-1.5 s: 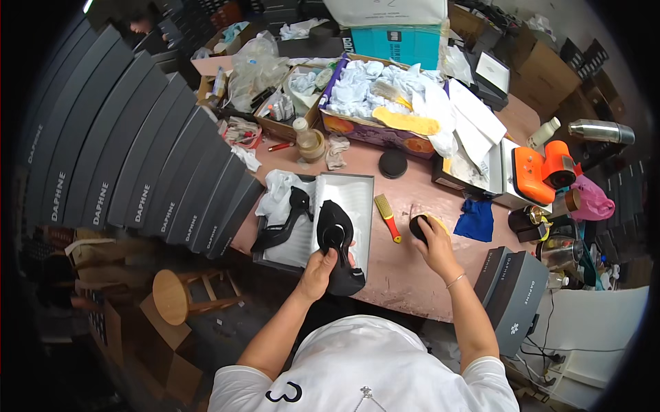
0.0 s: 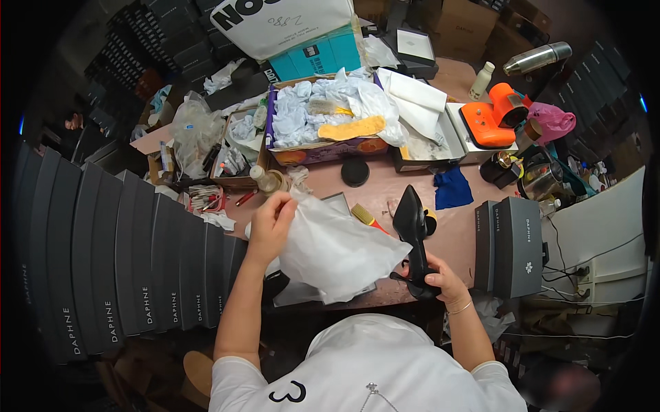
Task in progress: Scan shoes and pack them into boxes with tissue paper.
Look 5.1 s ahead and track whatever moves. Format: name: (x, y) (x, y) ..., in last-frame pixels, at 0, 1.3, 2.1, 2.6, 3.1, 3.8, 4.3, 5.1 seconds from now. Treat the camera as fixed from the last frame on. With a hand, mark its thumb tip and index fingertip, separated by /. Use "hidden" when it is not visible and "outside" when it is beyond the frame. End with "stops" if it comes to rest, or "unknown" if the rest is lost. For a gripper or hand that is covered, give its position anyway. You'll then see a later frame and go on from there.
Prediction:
black high-heeled shoe: (414, 239) (395, 287) (425, 279) (396, 278) (324, 287) hidden hidden hidden
black high-heeled shoe: (272, 285) (272, 285) (272, 285) (272, 285) (272, 285) (272, 285) (276, 270) (330, 312)
white shoe dust bag: (335, 247) (333, 244) (302, 169) (308, 205) (309, 216) (440, 268) (454, 251) (454, 251)
white shoe dust bag: (260, 249) (260, 249) (260, 249) (260, 249) (260, 249) (260, 249) (260, 249) (273, 244)
left hand: (296, 204)/(295, 207) (313, 191)/(302, 168) (284, 215)/(285, 210) (280, 249)/(280, 232) (294, 267)/(292, 258) (398, 342)/(413, 321) (285, 299)/(280, 288) (281, 254)/(277, 251)
right hand: (428, 278)/(408, 257) (405, 325)/(389, 301) (455, 311)/(414, 279) (426, 297)/(383, 274) (339, 299)/(319, 284) (403, 266)/(406, 247) (379, 281)/(373, 246) (395, 332)/(373, 314)

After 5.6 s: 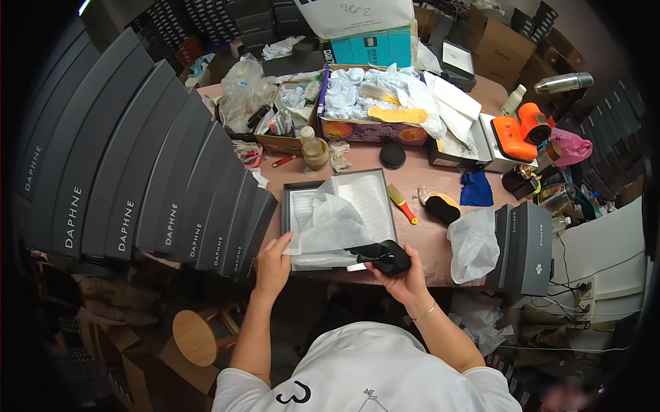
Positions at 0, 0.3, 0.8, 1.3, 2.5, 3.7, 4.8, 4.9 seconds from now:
black high-heeled shoe: (371, 255) (388, 265) (400, 248) hidden hidden hidden hidden hidden
white shoe dust bag: (472, 245) (472, 245) (472, 245) (472, 245) (472, 245) (470, 229) (358, 214) (353, 223)
white shoe dust bag: (326, 225) (342, 234) (418, 237) (442, 208) (422, 166) stops
white foam packing sheet: (356, 206) (356, 206) (356, 206) (356, 206) (376, 227) (374, 219) stops
left hand: (286, 248)/(290, 230) (344, 254)/(349, 234) (412, 310)/(438, 298) (380, 266)/(377, 246) (352, 220)/(353, 217) (447, 215)/(455, 223) (328, 268)/(336, 276) (322, 267)/(332, 275)
right hand: (407, 244)/(382, 247) (431, 258)/(408, 259) (420, 278)/(410, 259) (418, 226)/(419, 217) (402, 251)/(396, 249) (512, 215)/(501, 205) (360, 237)/(365, 230) (356, 246)/(363, 238)

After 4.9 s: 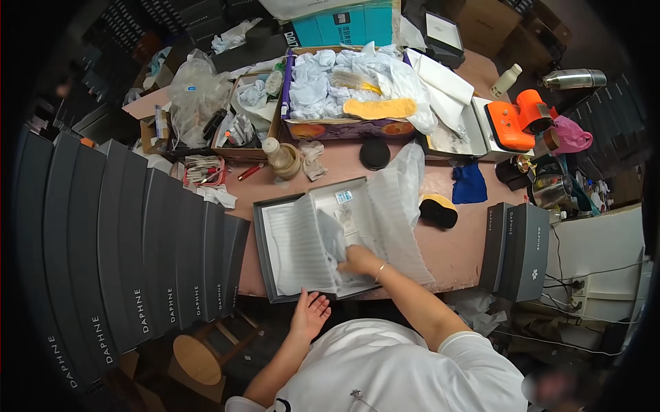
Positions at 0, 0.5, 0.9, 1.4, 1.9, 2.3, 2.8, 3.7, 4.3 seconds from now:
white shoe dust bag: (334, 240) (351, 249) (327, 236) hidden hidden hidden hidden hidden hidden
white shoe dust bag: (407, 170) (407, 170) (407, 170) (407, 170) (406, 186) (356, 227) (306, 299) (336, 240) hidden
gray shoebox base: (352, 235) (352, 235) (352, 235) (352, 235) (352, 235) (352, 235) (352, 235) (352, 235) (338, 243)
gray DAPHNE shoebox lid: (285, 248) (285, 248) (285, 248) (285, 248) (285, 248) (285, 248) (285, 248) (278, 252) (337, 238)
white foam packing sheet: (356, 232) (338, 241) (343, 236) (360, 231) (364, 234) (338, 224) (338, 224) (338, 224) hidden
left hand: (308, 291)/(319, 295) (330, 309)/(326, 298) (326, 287)/(321, 264) (361, 254)/(354, 236) (355, 227)/(348, 221) (335, 231)/(349, 227) (268, 278)/(275, 266) (311, 276)/(305, 276) (320, 260)/(317, 256)
right hand: (341, 265)/(347, 253) (338, 210)/(344, 194) (335, 268)/(337, 258) (420, 237)/(430, 213) (433, 185)/(428, 173) (323, 346)/(304, 344) (342, 284)/(324, 279) (345, 243)/(344, 216) (360, 240)/(368, 229)

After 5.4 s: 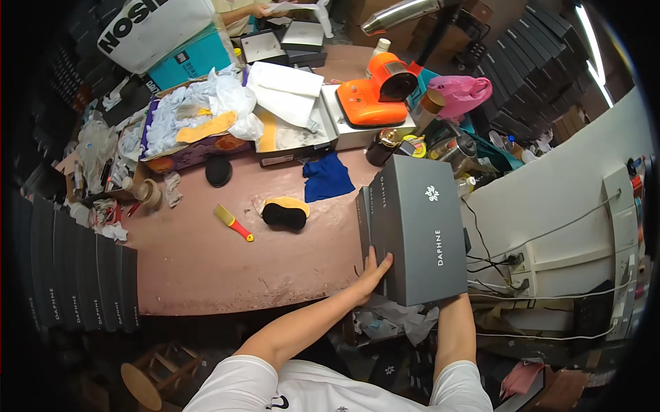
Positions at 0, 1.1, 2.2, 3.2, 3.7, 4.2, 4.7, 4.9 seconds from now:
black high-heeled shoe: hidden hidden hidden hidden hidden (164, 278) (168, 273) (157, 310)
white shoe dust bag: hidden hidden hidden (176, 292) (200, 269) (164, 284) (158, 309) (161, 321)
gray shoebox base: (415, 235) hidden (400, 231) stops
gray shoebox base: hidden hidden (195, 278) (168, 277) stops
gray DAPHNE shoebox lid: hidden hidden (169, 280) (112, 284) stops
white foam packing sheet: hidden hidden hidden (108, 279) (129, 291) (126, 278) stops
left hand: (388, 255)/(368, 249) (180, 366)/(182, 358) (173, 287)/(186, 281) (234, 335)/(234, 322) (172, 303)/(172, 292) (166, 309)/(164, 298) (140, 299)/(153, 292) (133, 296)/(152, 293)

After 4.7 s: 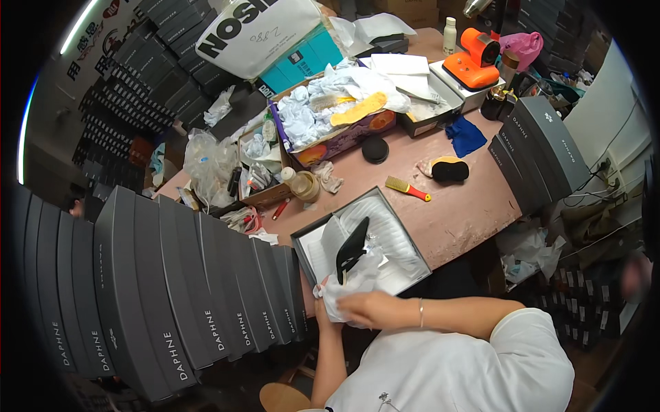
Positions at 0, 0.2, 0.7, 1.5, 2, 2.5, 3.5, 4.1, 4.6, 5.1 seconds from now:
black high-heeled shoe: (352, 250) (376, 278) (375, 288) (373, 304) (367, 322) (368, 313) (372, 304) (365, 304) (350, 306) (369, 302)
white shoe dust bag: (352, 288) (351, 303) (365, 280) (310, 266) stops
white tissue paper wad: hidden hidden hidden hidden (353, 309) (359, 302) (356, 219) stops
left hand: (318, 288)/(331, 278) (316, 284)/(336, 276) (310, 275)/(326, 271) (346, 282)/(386, 279) (333, 318)/(357, 299) (340, 314)/(365, 297) (331, 298)/(358, 283) (332, 309)/(349, 291) (320, 287)/(334, 280) (339, 304)/(374, 290)
right hand: (351, 313)/(343, 301) (376, 288)/(363, 265) (400, 270)/(395, 249) (369, 283)/(363, 267) (364, 314)/(351, 301) (364, 315)/(357, 291) (366, 294)/(359, 289) (334, 315)/(350, 309) (335, 328)/(349, 317) (381, 249)/(368, 237)

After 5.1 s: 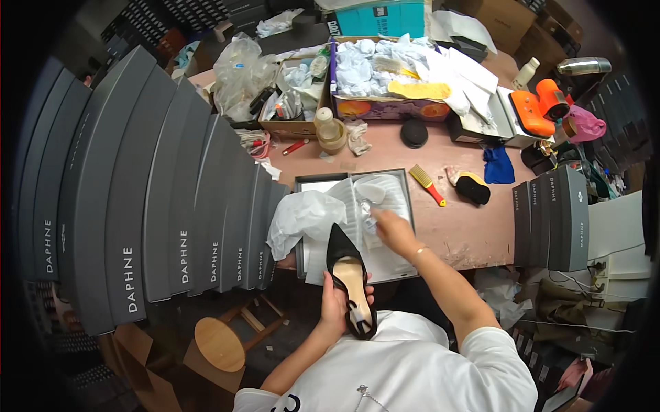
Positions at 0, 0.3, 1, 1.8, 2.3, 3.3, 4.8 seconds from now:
black high-heeled shoe: (349, 278) (346, 270) (340, 272) (341, 271) (338, 271) (316, 225) (316, 225)
white foam packing sheet: (363, 231) (363, 231) (363, 231) (363, 231) (363, 231) (383, 218) (425, 196)
white tissue paper wad: (370, 192) (370, 192) (371, 193) (342, 256) (334, 257) hidden hidden
white shoe toe insert: (375, 216) (352, 268) (336, 263) (332, 255) hidden hidden hidden
left hand: (321, 269)/(360, 268) (341, 264)/(357, 260) (340, 270)/(355, 270) (327, 264)/(349, 260) (324, 259)/(350, 263) (384, 229)/(380, 223) (375, 238)/(358, 222)
right hand: (381, 230)/(374, 213) (370, 281)/(359, 268) (371, 216)/(372, 203) (353, 265)/(351, 255) (352, 254)/(341, 224) (418, 235)/(427, 218) (416, 230)/(418, 212)

